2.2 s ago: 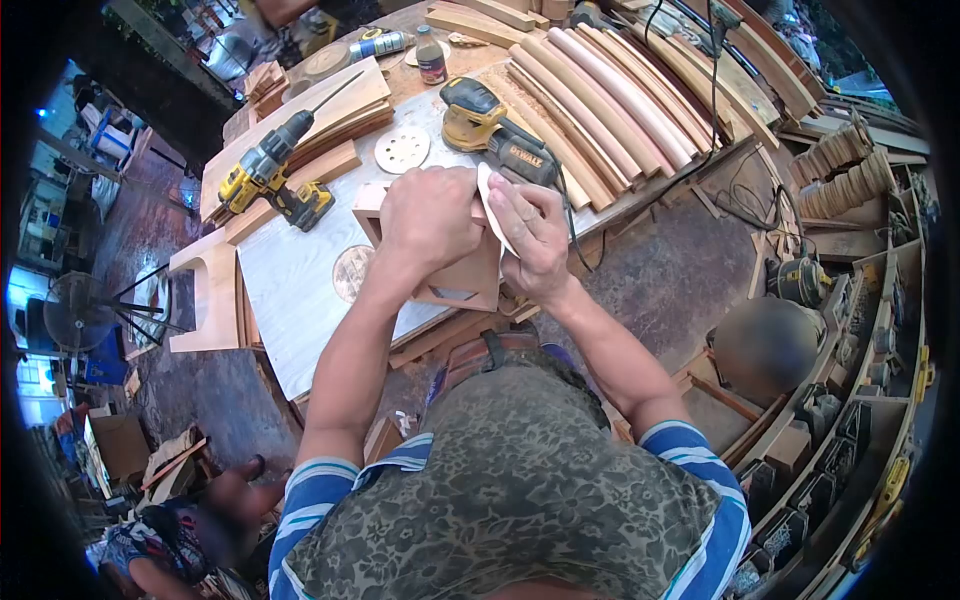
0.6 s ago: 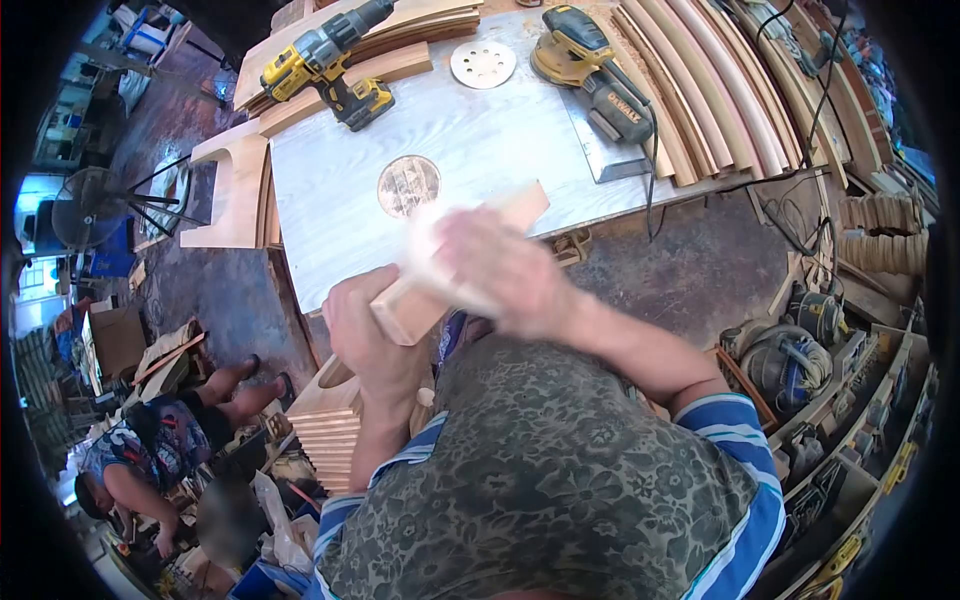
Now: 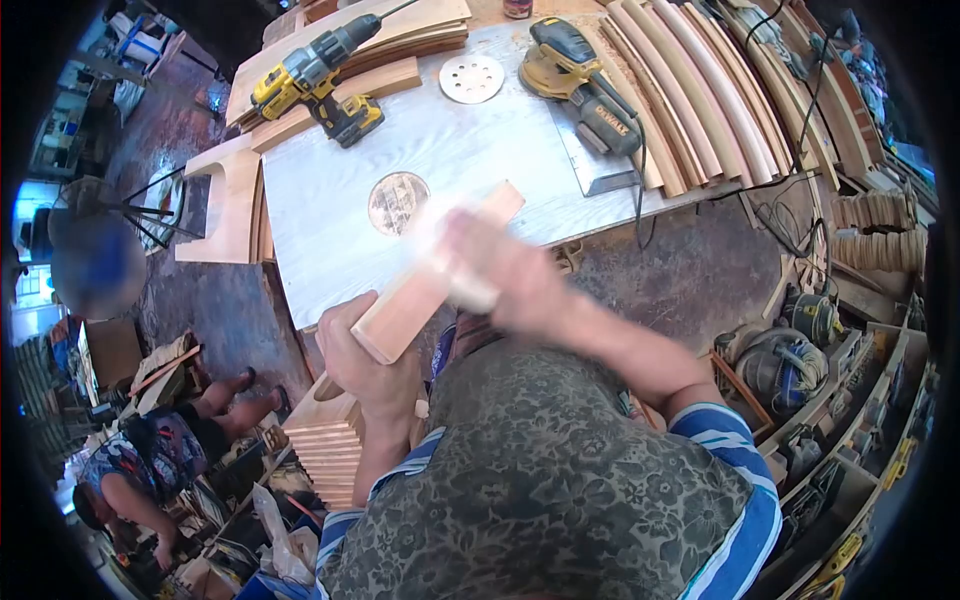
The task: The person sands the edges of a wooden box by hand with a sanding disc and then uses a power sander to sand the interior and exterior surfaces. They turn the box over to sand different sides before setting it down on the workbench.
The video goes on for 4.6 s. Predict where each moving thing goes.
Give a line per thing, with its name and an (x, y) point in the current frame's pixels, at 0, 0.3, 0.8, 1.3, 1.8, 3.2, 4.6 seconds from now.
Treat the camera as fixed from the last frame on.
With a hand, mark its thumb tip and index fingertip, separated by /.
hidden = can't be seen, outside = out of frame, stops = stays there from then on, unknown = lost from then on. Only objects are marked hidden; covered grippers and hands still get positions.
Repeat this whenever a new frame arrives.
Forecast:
wooden tray box with handle slots: (423, 285) (433, 278) (453, 236) (390, 260) (405, 232) (423, 224) (426, 229)
round sanding disc with holes: (447, 258) (495, 197) (428, 291) (556, 188) (511, 187) (462, 164) (457, 170)
left hand: (386, 304)/(370, 300) (381, 310)/(368, 304) (379, 318)/(362, 307) (319, 284)/(307, 264) (405, 238)/(373, 186) (424, 203)/(425, 181) (426, 213)/(427, 188)
right hand: (469, 282)/(440, 247) (519, 231)/(496, 193) (463, 303)/(429, 276) (559, 222)/(546, 202) (519, 214)/(504, 170) (471, 177)/(450, 157) (475, 182)/(447, 162)

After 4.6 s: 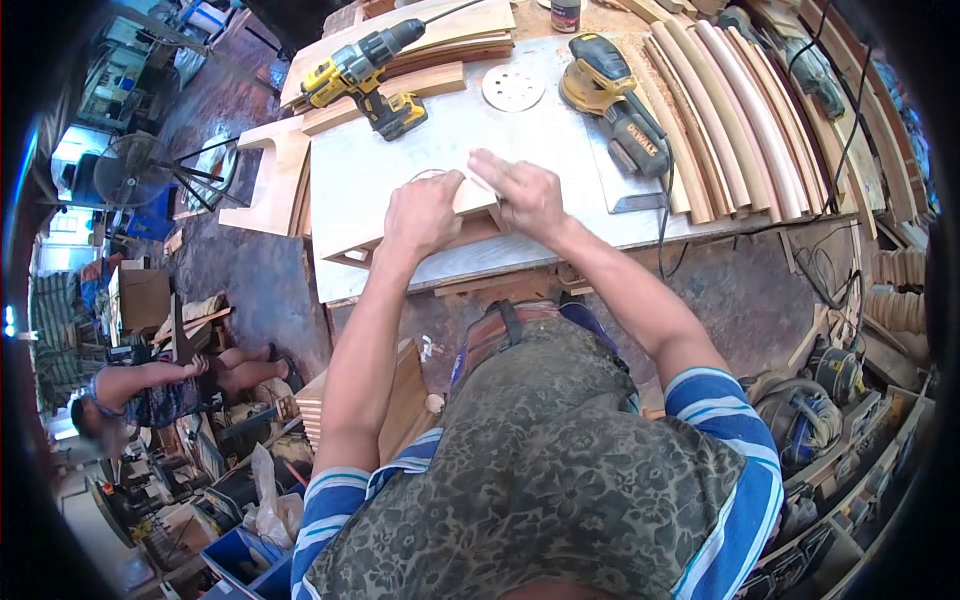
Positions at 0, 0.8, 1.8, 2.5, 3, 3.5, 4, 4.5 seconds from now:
wooden tray box with handle slots: (447, 225) (451, 233) (433, 248) (412, 245) (422, 249) (423, 250) (416, 220) (442, 219)
round sanding disc with holes: (480, 172) (507, 211) (501, 219) (450, 250) (483, 216) (496, 198) (528, 156) (530, 145)
left hand: (449, 209)/(453, 186) (477, 250)/(461, 225) (478, 275)/(448, 246) (444, 267)/(419, 245) (452, 272)/(430, 249) (465, 282)/(427, 251) (383, 234)/(364, 221) (424, 210)/(356, 134)
right hand: (497, 186)/(470, 164) (547, 246)/(502, 208) (527, 249)/(488, 212) (481, 279)/(420, 257) (516, 249)/(462, 221) (528, 216)/(484, 198) (566, 201)/(531, 151) (533, 200)/(516, 160)

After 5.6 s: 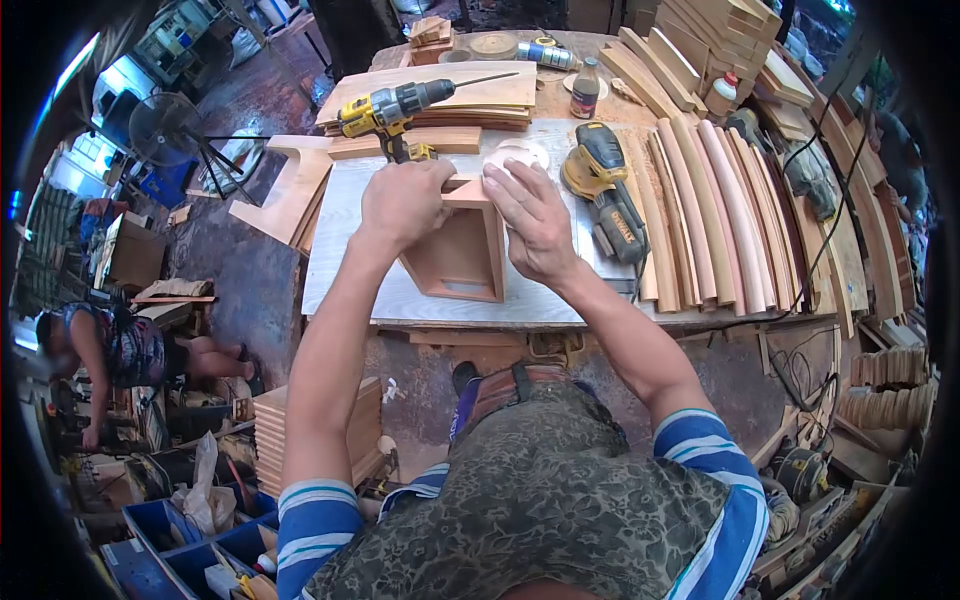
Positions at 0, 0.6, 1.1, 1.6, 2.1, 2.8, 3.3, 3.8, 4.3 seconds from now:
wooden tray box with handle slots: (453, 243) (459, 248) (459, 253) (453, 304) (425, 306) (316, 293) (309, 281) (311, 264) (341, 284)
round sanding disc with holes: (507, 168) (503, 158) (514, 159) (504, 274) (466, 294) (351, 288) (407, 256) (303, 276) (404, 257)
left hand: (439, 203)/(439, 183) (434, 215)/(441, 190) (432, 222)/(439, 201) (447, 319)/(421, 303) (439, 345)/(401, 322) (349, 323)/(335, 298) (332, 302)/(333, 284) (336, 292)/(337, 275) (364, 303)/(352, 285)
right hand: (504, 210)/(484, 179) (506, 216)/(478, 195) (514, 201)/(489, 175) (531, 297)/(501, 266) (492, 322)/(450, 293) (373, 328)/(337, 298) (415, 290)/(404, 258) (311, 300)/(297, 269) (426, 293)/(394, 268)

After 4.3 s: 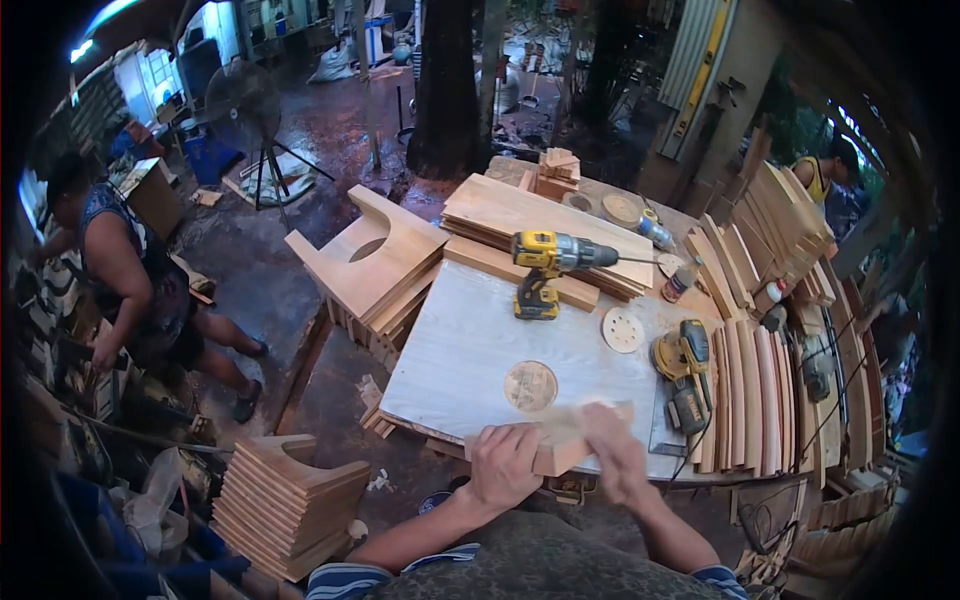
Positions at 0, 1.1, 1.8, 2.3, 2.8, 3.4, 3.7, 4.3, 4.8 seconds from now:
wooden tray box with handle slots: (552, 435) (584, 427) (566, 434) (564, 426) (573, 423) (605, 406) (626, 398) (672, 424) (659, 411)
round sanding disc with holes: (588, 417) (649, 389) (591, 391) (590, 380) (615, 377) (623, 444) (599, 451) (603, 452) (621, 420)
left hand: (547, 450)/(544, 432) (559, 441)/(545, 412) (559, 440)/(543, 404) (548, 440)/(531, 402) (555, 422)/(536, 384) (611, 416)/(597, 372) (634, 412)/(617, 372) (705, 431)/(688, 398) (696, 406)/(681, 388)
right hand: (597, 449)/(582, 425) (642, 421)/(649, 392) (591, 418)/(586, 393) (585, 411)/(578, 379) (623, 385)/(618, 363) (626, 441)/(628, 432) (598, 453)/(609, 439) (604, 449)/(610, 444) (620, 430)/(621, 412)

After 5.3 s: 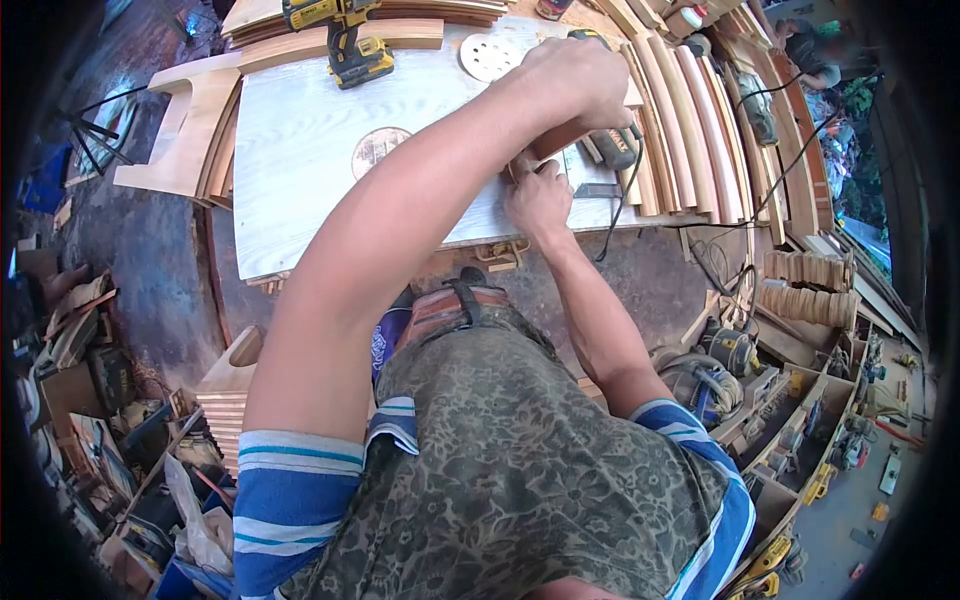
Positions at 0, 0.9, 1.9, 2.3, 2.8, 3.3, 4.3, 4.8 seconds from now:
round sanding disc with holes: (513, 174) (505, 177) (488, 175) (510, 174) (522, 168) (524, 165) (493, 176) (478, 173)
left hand: (613, 117)/(594, 94) (616, 112)/(589, 91) (616, 112)/(591, 75) (619, 113)/(592, 77) (618, 113)/(594, 76) (620, 113)/(597, 79) (617, 110)/(598, 67) (616, 109)/(599, 65)
right hand: (514, 182)/(515, 159) (515, 193)/(492, 162) (492, 192)/(491, 184) (523, 191)/(513, 170) (537, 177)/(536, 160) (536, 181)/(536, 166) (495, 191)/(505, 182) (480, 189)/(481, 177)

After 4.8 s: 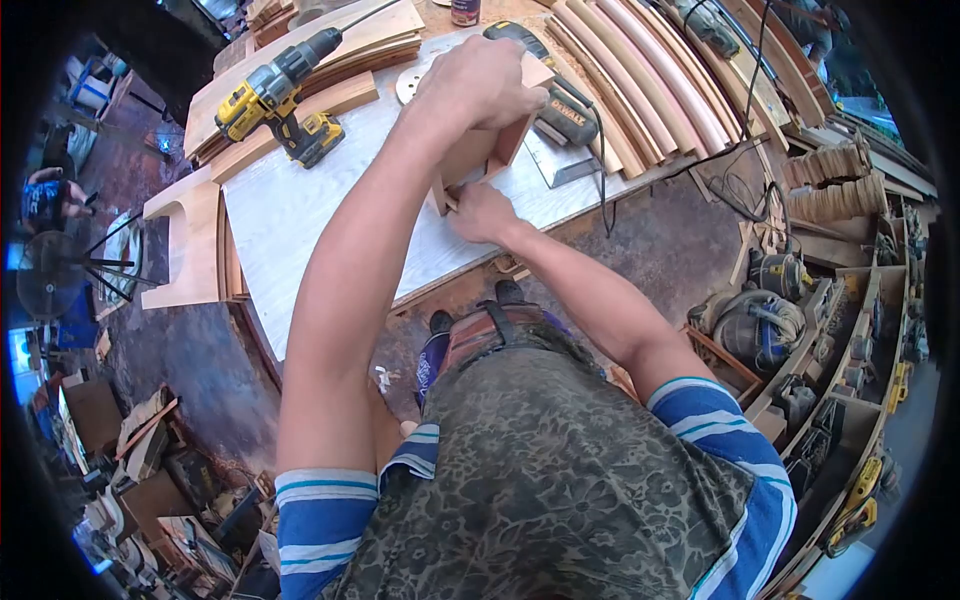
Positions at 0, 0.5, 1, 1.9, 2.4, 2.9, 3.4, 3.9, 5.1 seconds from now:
wooden tray box with handle slots: (480, 147) (480, 148) (481, 148) (472, 142) (413, 193) (477, 153) (465, 161) stops
round sanding disc with holes: (451, 199) (459, 202) (489, 207) (611, 250) (558, 237) (501, 211) (459, 206) (460, 205) (466, 199)
left hand: (533, 93)/(504, 57) (534, 94)/(504, 58) (538, 95)/(508, 63) (419, 196)/(405, 174) (401, 110)/(396, 116) (511, 118)/(514, 65) (509, 107)/(488, 65) (509, 106)/(486, 74) (506, 107)/(489, 78)
right hand: (458, 214)/(457, 202) (466, 216)/(452, 193) (504, 216)/(491, 198) (610, 257)/(609, 237) (557, 242)/(553, 224) (513, 223)/(497, 204) (468, 212)/(459, 201) (474, 219)/(459, 206) (477, 212)/(467, 203)

